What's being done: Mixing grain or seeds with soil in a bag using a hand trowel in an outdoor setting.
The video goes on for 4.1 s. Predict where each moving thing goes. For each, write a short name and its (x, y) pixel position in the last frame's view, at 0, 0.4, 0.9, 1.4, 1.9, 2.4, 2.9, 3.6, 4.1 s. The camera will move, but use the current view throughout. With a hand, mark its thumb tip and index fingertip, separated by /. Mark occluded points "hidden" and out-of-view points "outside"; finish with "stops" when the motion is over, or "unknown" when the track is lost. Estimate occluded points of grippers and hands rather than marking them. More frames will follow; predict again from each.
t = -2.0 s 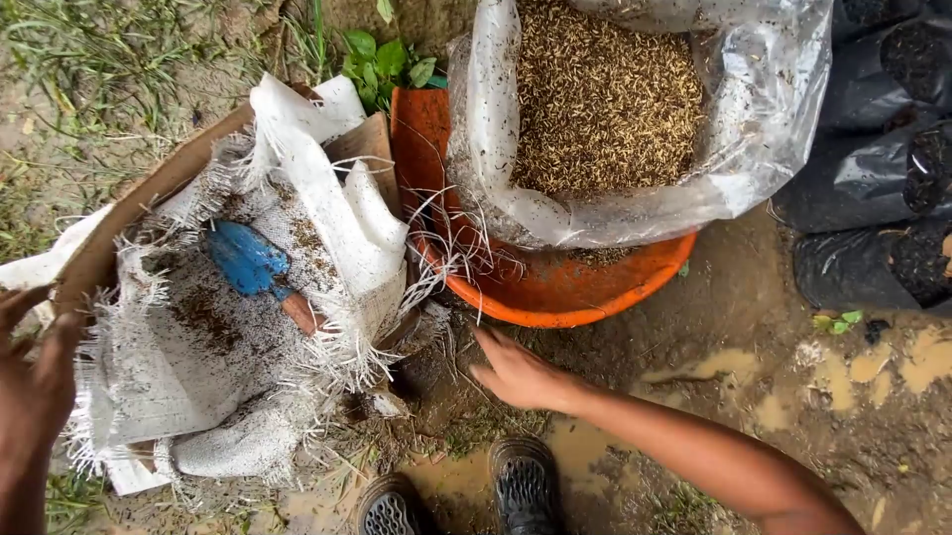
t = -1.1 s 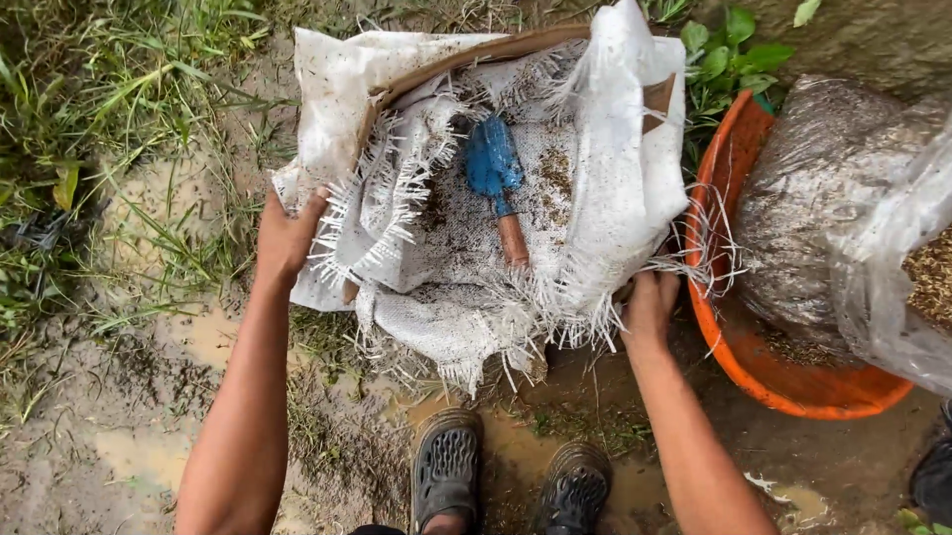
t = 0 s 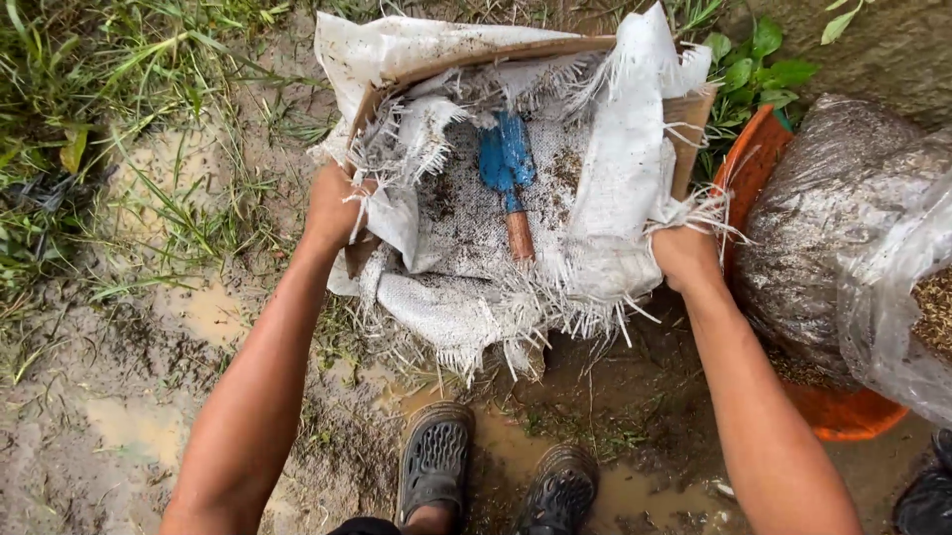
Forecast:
cardboard box lined with frayed white sack: (513, 193) (509, 192) (520, 208) (507, 217) (506, 214) (499, 217) (498, 214) (493, 203) (481, 215)
blue hand trowel with wooden handle: (510, 186) (508, 188) (502, 204) (474, 206) (461, 210) (462, 209) (454, 207) (438, 200) (427, 214)
left hand: (374, 195)/(374, 191) (362, 193)/(370, 195) (327, 165)/(333, 159) (319, 226)/(315, 222) (274, 230)/(292, 219) (305, 220)/(306, 206) (307, 235)/(301, 210) (302, 228)/(300, 212) (286, 246)/(291, 241)
right hand: (651, 237)/(649, 221) (646, 248)/(656, 245) (692, 234)/(690, 218) (694, 229)/(691, 202) (694, 215)/(695, 237) (688, 209)/(688, 225) (659, 201)/(662, 210) (637, 171)/(641, 171) (615, 181)/(617, 171)

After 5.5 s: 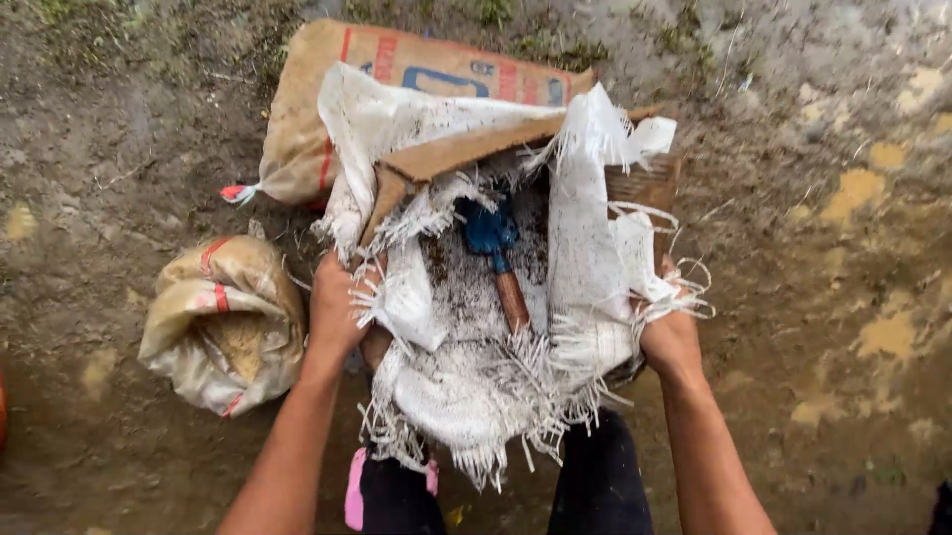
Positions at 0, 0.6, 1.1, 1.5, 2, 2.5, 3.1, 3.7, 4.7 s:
cardboard box lined with frayed white sack: (498, 267) (490, 269) (479, 293) (476, 280) (438, 352) (416, 418) (427, 360) (427, 332) (417, 358)
blue hand trowel with wooden handle: (495, 256) (485, 263) (476, 271) (477, 268) (441, 335) (420, 400) (429, 345) (427, 317) (425, 319)
left hand: (384, 267)/(376, 260) (377, 265)/(372, 257) (386, 260)/(390, 237) (376, 258)/(369, 233) (349, 332)/(328, 304) (325, 401)/(323, 377) (355, 340)/(353, 329) (342, 309)/(336, 304) (401, 381)/(403, 355)
right hand: (623, 291)/(617, 264) (601, 296)/(598, 272) (589, 281)/(587, 259) (571, 298)/(571, 285) (527, 368)/(531, 353) (503, 433)/(510, 417) (489, 377)/(497, 367) (490, 342)/(498, 335) (459, 382)/(475, 371)

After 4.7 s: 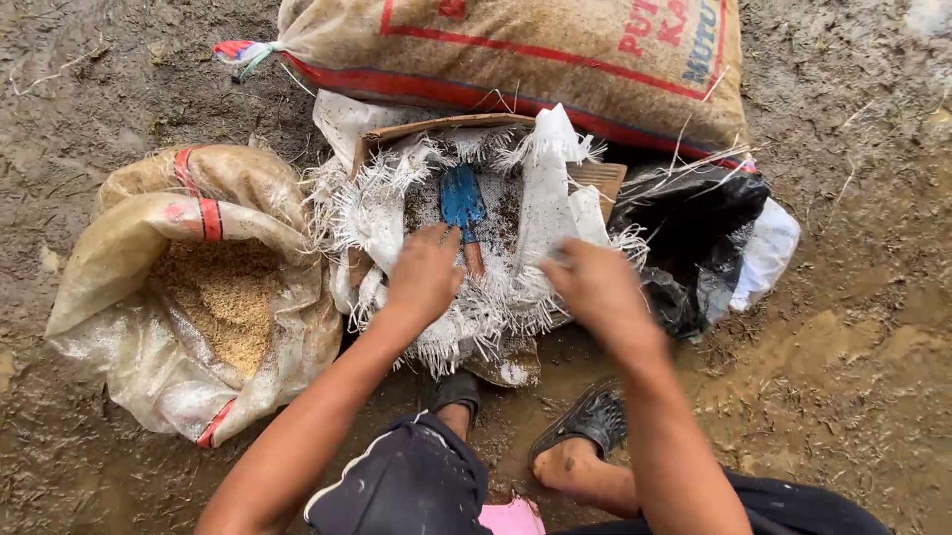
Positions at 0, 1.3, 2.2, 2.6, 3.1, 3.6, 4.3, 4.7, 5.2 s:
cardboard box lined with frayed white sack: (476, 238) (477, 242) (472, 245) (478, 241) (475, 243) (476, 245) (479, 267) (489, 284) (477, 250)
blue hand trowel with wooden handle: (467, 223) (467, 223) (467, 223) (467, 223) (467, 225) (500, 226) (528, 228) (531, 234) (530, 251)
left hand: (453, 270)/(455, 235) (418, 306)/(425, 310) (426, 140)/(421, 158) (448, 161)/(435, 156) (455, 315)/(452, 310) (475, 303)/(464, 287) (440, 383)/(427, 357) (391, 422)/(384, 385) (443, 345)/(440, 320)
right hand: (539, 263)/(553, 259) (529, 311)/(522, 304) (515, 160)/(523, 146) (515, 173)/(516, 160) (462, 262)/(485, 231) (499, 246)/(510, 257) (544, 247)/(551, 230) (548, 259)/(554, 239) (543, 282)/(558, 258)

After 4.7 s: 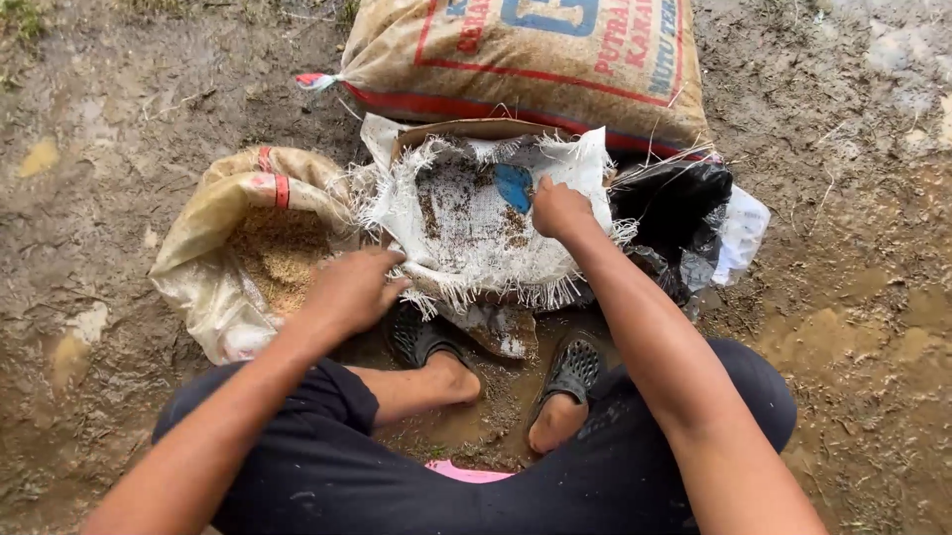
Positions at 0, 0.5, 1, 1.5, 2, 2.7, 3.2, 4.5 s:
cardboard box lined with frayed white sack: (491, 220) (488, 221) (491, 213) (495, 200) stops
blue hand trowel with wooden handle: (528, 196) (530, 211) (509, 201) (479, 184) (346, 232) (304, 197) (302, 201) (349, 217)
open translucent sack of rice husks: (260, 250) (260, 250) (260, 250) (261, 251) (283, 259) (280, 234) (266, 222) (254, 226)
left hand: (409, 279)/(405, 263) (454, 274)/(453, 258) (409, 230)/(410, 218) (348, 217)/(353, 211) (208, 249)/(171, 231) (170, 121)/(168, 110) (173, 130)/(172, 107) (194, 233)/(193, 196)
right hand: (540, 208)/(546, 197) (538, 232)/(550, 214) (519, 225)/(527, 217) (465, 216)/(477, 209) (335, 243)/(341, 226) (276, 195)/(285, 179) (271, 196)/(291, 194) (314, 208)/(326, 208)

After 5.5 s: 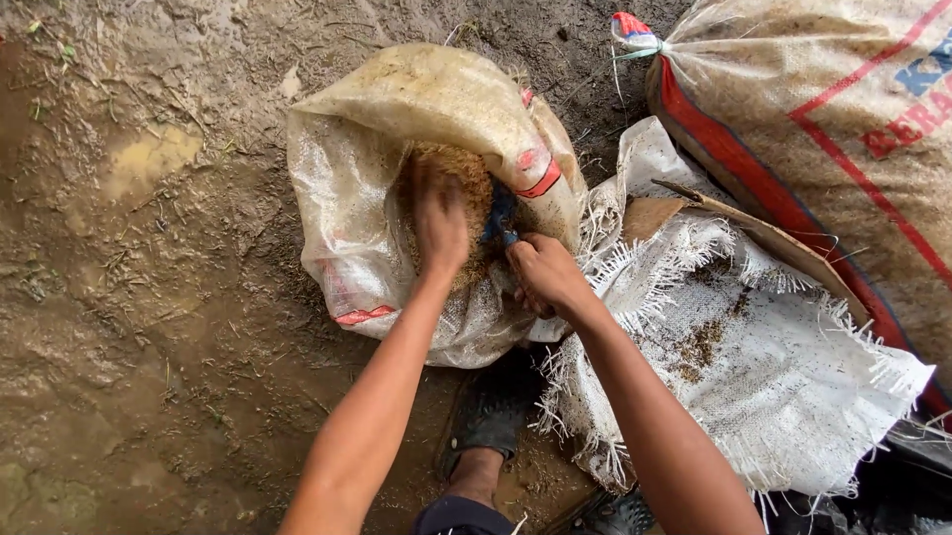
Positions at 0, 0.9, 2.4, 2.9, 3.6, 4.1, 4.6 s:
blue hand trowel with wooden handle: (504, 227) (493, 237) outside (800, 482) (789, 424) (812, 427) (851, 454)
left hand: (447, 174)/(437, 152) (412, 192)/(416, 177) outside (796, 369)/(739, 341) (716, 316)/(703, 303) (634, 310)/(622, 272) (683, 299)/(656, 290)
right hand: (524, 246)/(524, 246) (509, 251)/(501, 254) outside (805, 522)/(773, 482) (788, 469)/(770, 443) (796, 467)/(779, 450) (796, 493)/(824, 477)

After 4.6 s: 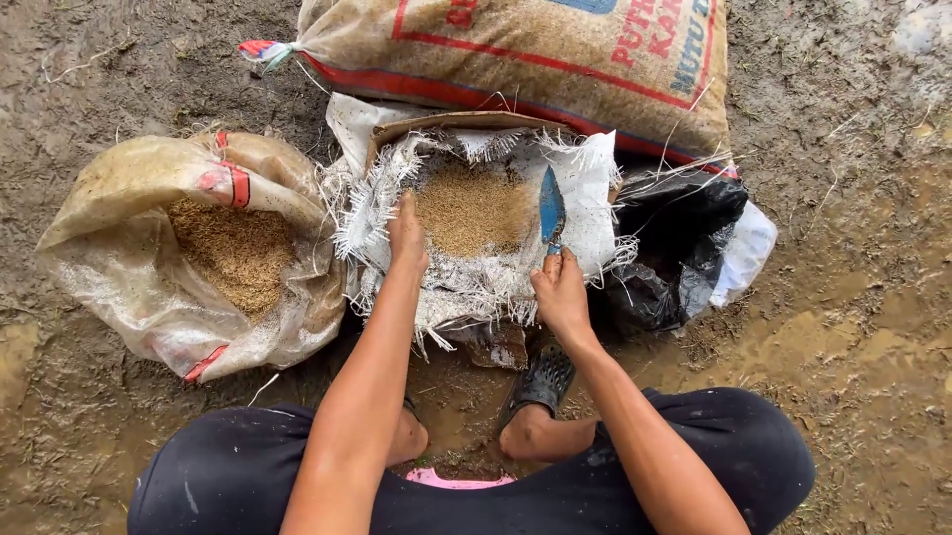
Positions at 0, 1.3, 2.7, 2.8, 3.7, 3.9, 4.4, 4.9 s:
blue hand trowel with wooden handle: (552, 226) (271, 275) (204, 293) (201, 288) (489, 251) (482, 272) (468, 265) (472, 255)
left hand: (409, 200)/(410, 205) (207, 263)/(194, 267) (105, 274)/(117, 251) (96, 268)/(104, 245) (407, 171)/(418, 166) (413, 205)/(419, 203) (398, 215)/(400, 210) (414, 217)/(395, 213)
right hand: (530, 274)/(560, 252) (289, 295)/(304, 279) (231, 335)/(243, 296) (230, 333)/(242, 291) (495, 303)/(509, 264) (487, 320)/(498, 286) (473, 315)/(487, 283) (477, 303)/(492, 273)

